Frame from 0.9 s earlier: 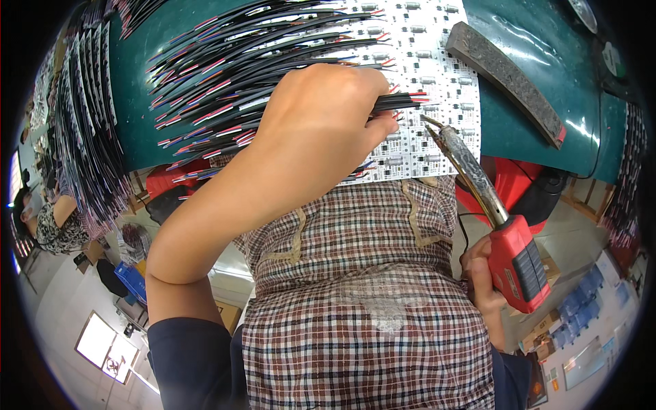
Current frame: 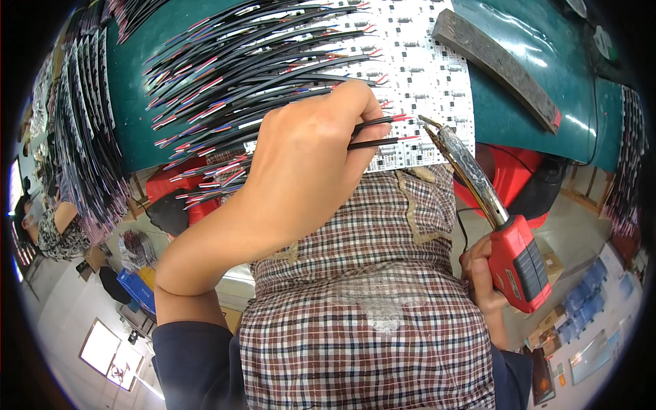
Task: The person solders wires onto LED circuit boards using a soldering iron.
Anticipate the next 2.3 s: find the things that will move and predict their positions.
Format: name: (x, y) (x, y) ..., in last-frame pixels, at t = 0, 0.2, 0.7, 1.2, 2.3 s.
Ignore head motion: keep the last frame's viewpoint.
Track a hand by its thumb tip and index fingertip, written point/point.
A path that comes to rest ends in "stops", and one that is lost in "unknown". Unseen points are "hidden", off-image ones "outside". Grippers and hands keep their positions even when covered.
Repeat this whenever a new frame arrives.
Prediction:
red soldering gun: (502, 223) (501, 223) (501, 222) (487, 216) (483, 216)
right hand: (467, 264)/(469, 249) (467, 261)/(472, 256) (465, 261)/(467, 246) (453, 260)/(461, 242) (453, 258)/(462, 242)

